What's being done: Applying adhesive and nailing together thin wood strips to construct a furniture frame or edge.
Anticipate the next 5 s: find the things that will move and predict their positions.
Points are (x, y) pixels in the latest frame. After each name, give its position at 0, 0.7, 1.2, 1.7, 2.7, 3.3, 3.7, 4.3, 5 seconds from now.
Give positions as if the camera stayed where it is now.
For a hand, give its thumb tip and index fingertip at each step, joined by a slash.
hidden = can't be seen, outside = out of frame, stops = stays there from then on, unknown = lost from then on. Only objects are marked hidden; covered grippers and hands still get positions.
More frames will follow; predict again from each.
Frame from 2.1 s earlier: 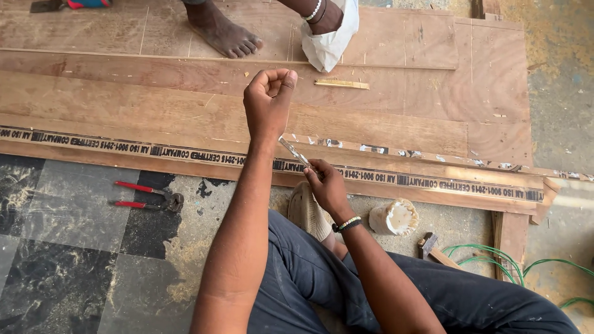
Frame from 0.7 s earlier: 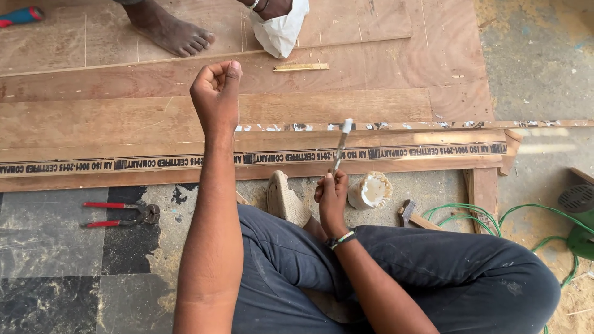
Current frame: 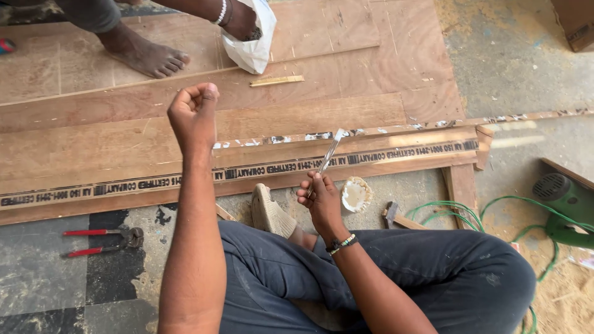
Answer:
long thin wood strip: (427, 125) (427, 125) (482, 112) (518, 112) (516, 124) (485, 131) (408, 134) (352, 134) (397, 139)
glue applicator stick: (329, 156) (379, 202) (367, 198) (395, 191) stops
left hand: (212, 86)/(210, 88) (235, 97)/(231, 99) (309, 143)/(300, 130) (304, 140)/(305, 132) (235, 161)/(219, 119) (334, 152)/(330, 143) (252, 156)/(253, 140) (239, 170)/(226, 124) (338, 140)/(337, 140)
right hand: (318, 177)/(310, 177) (398, 211)/(395, 199) (381, 206)/(376, 197) (429, 152)/(431, 141) (420, 131)/(426, 125) (403, 138)/(405, 128) (439, 152)/(445, 117) (415, 136)/(414, 128) (390, 146)/(388, 126)

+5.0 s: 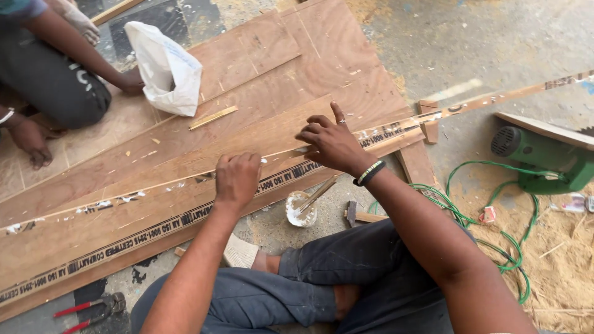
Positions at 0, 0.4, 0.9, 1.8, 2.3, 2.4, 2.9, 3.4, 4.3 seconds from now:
long thin wood strip: (292, 152) (309, 145) (282, 159) (278, 163) (205, 189) (199, 196) (169, 189) (253, 152) (289, 150)
left hand: (258, 164)/(256, 164) (192, 182)/(188, 171) (177, 192)/(175, 183) (177, 199)/(174, 188) (173, 198)/(179, 193) (176, 203)/(180, 202) (236, 177)/(227, 159) (194, 174)/(201, 172) (240, 185)/(235, 161)
right hand: (306, 156)/(298, 138) (357, 144)/(356, 103) (363, 133)/(353, 113) (363, 143)/(356, 118) (346, 147)/(347, 144) (346, 143)/(347, 139) (308, 141)/(309, 135) (325, 124)/(317, 99) (306, 143)/(300, 139)

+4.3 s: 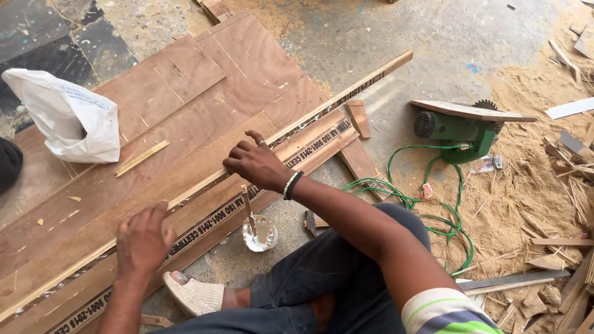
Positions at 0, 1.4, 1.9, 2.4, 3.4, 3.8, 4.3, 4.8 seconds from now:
long thin wood strip: (218, 177) (212, 150) (208, 149) (203, 154) (183, 168) (184, 179) (178, 188) (183, 184)
left hand: (172, 226)/(160, 201) (136, 212)/(125, 207) (128, 214)/(117, 209) (118, 226)/(106, 221) (112, 224)/(101, 216) (126, 238)/(116, 231) stops
right hand: (233, 168)/(227, 165) (308, 99)/(302, 85) (340, 76)/(341, 65) (334, 79)/(334, 69) (328, 79)/(325, 79) (326, 77)/(328, 75) (324, 83)/(325, 79) (326, 86)/(327, 80)

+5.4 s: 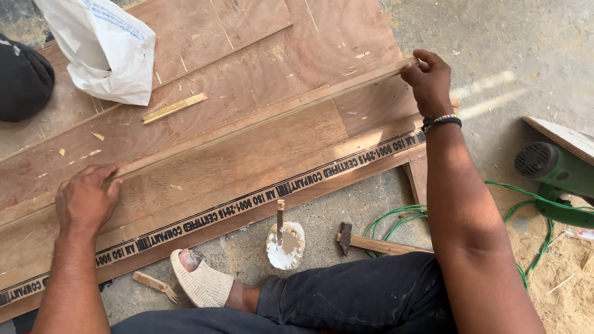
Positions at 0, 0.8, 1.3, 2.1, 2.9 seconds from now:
long thin wood strip: (200, 140) (197, 140) (183, 143) (73, 190) (82, 181)
left hand: (121, 182)/(117, 169) (118, 184)/(119, 165) (103, 180)/(112, 163) (110, 177)/(123, 167) (123, 165)/(132, 153)
right hand: (407, 64)/(415, 52) (426, 65)/(427, 56) (322, 100)/(318, 92) stops

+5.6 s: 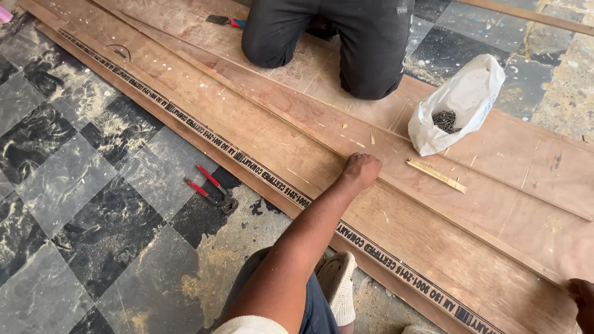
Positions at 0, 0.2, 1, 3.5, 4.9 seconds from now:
long thin wood strip: (329, 144) (330, 135) (335, 143) (325, 143) (429, 174)
left hand: (369, 167)/(369, 170) (370, 165)/(370, 168) (374, 166)/(372, 170) (324, 138)/(324, 142) (403, 219)/(405, 217)

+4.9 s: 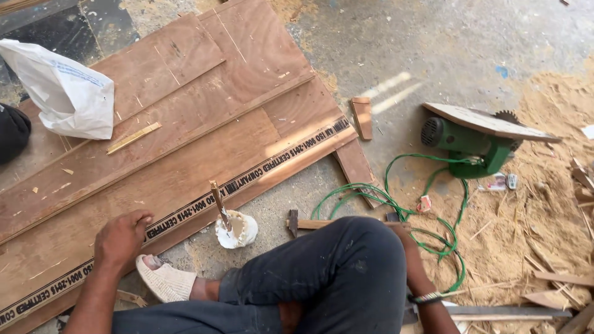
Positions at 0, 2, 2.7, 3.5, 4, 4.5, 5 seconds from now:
wooden-handled hammer: (325, 225) hidden (357, 89) (357, 85) (381, 77) (339, 105) (329, 114)
small bunch of nails: hidden hidden hidden (101, 107) (176, 102) (254, 97) (250, 87)
left hand: (150, 219)/(152, 215) outside (96, 102)/(99, 102) (106, 110)/(99, 111) (173, 109)/(176, 112) (256, 98)/(253, 96) (253, 83)/(253, 92)
right hand: (383, 240)/(380, 228) (352, 118)/(351, 117) (361, 162)/(361, 154) (353, 150)/(349, 145) (370, 125)/(363, 124) (348, 130)/(342, 135) (338, 137)/(334, 144)

